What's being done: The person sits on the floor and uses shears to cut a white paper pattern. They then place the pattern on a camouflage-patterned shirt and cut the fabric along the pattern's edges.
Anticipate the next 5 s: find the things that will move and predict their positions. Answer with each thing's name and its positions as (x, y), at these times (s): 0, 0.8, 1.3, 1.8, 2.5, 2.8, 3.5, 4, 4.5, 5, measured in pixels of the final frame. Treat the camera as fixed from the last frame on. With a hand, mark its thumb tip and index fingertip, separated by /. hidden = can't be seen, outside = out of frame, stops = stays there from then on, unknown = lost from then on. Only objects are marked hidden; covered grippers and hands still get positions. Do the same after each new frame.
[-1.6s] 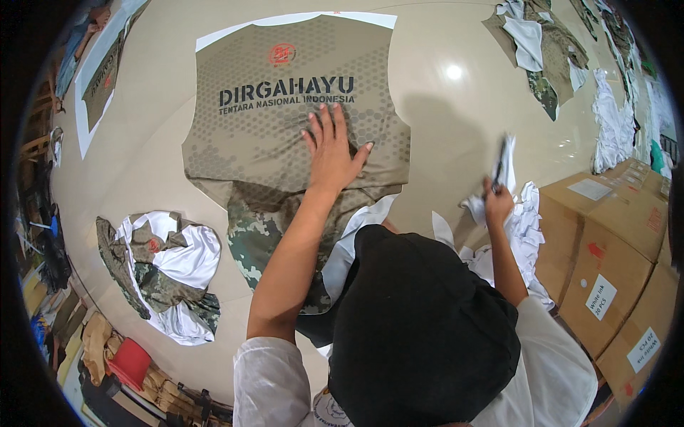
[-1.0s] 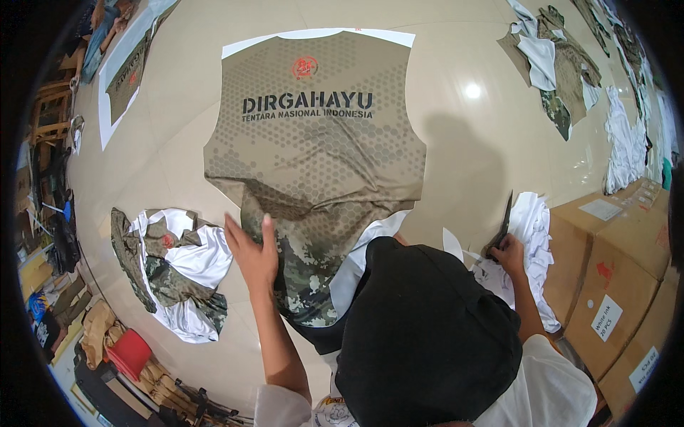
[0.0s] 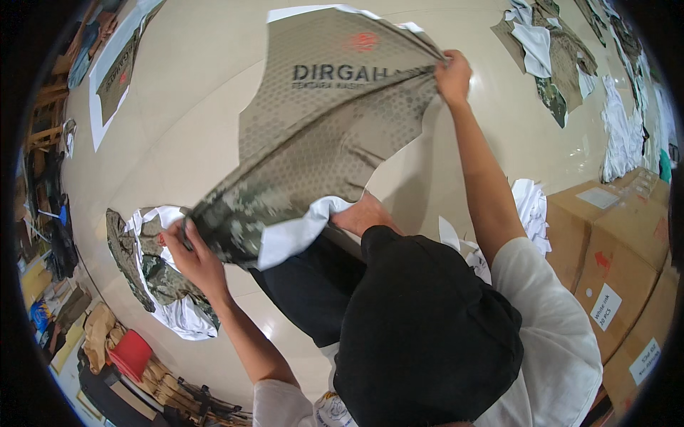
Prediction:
olive camouflage printed shirt panel: (318, 144) (328, 120) (317, 110) (155, 67) (255, 115) (263, 126) (262, 120) stops
black shears: (504, 210) (504, 210) (504, 210) (504, 210) (504, 210) (504, 210) (504, 210) (498, 222) (500, 219) (436, 198)
left hand: (186, 222)/(184, 222) (275, 178)/(272, 159) (162, 146)/(160, 135) (33, 253)/(30, 245) (179, 252)/(173, 245) (196, 253)/(191, 248) (196, 252)/(190, 247) (373, 149)/(360, 119) (373, 145)/(354, 114) (358, 139)/(326, 112)
right hand: (439, 64)/(444, 53) (453, 124)/(462, 123) (484, 40)/(473, 38) outside (402, 79)/(407, 81) (410, 102)/(417, 94) (469, 159)/(475, 152) (484, 238)/(497, 228) (491, 235)/(493, 229) (431, 212)/(434, 222)

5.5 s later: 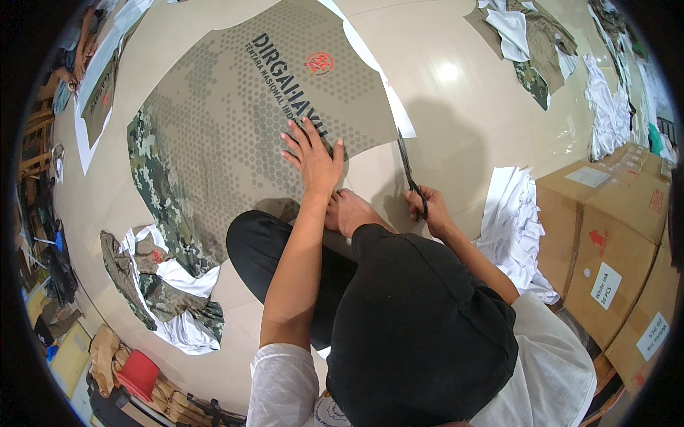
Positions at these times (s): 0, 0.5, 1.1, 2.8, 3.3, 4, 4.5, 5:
black shears: (409, 175) (409, 173) (408, 173) (407, 168) (408, 161) (407, 163) (405, 157) (404, 151)
right hand: (405, 192)/(412, 203) (404, 190)/(411, 200) (404, 189)/(411, 199) (404, 187)/(409, 196) (402, 182)/(410, 191) (405, 184)/(411, 193) (404, 179)/(411, 188) (402, 172)/(409, 182)

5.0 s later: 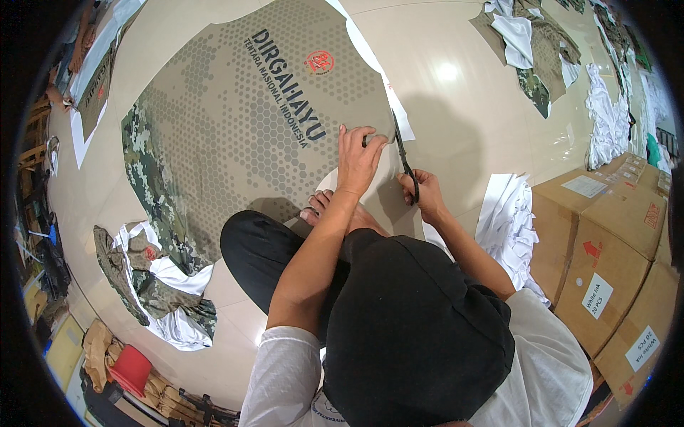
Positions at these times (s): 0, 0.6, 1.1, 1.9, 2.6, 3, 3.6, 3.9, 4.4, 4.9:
black shears: (403, 156) (403, 155) (402, 145) (401, 147) (400, 133) (400, 134) (398, 126) (398, 126) (398, 125) (397, 116)
right hand: (399, 175)/(405, 185) (400, 174)/(406, 184) (398, 164)/(405, 174) (398, 166)/(405, 176) (396, 152)/(403, 162) (396, 153)/(403, 163) (393, 143)/(399, 151) (393, 143)/(399, 152) (393, 142)/(399, 152) (392, 133)/(399, 143)

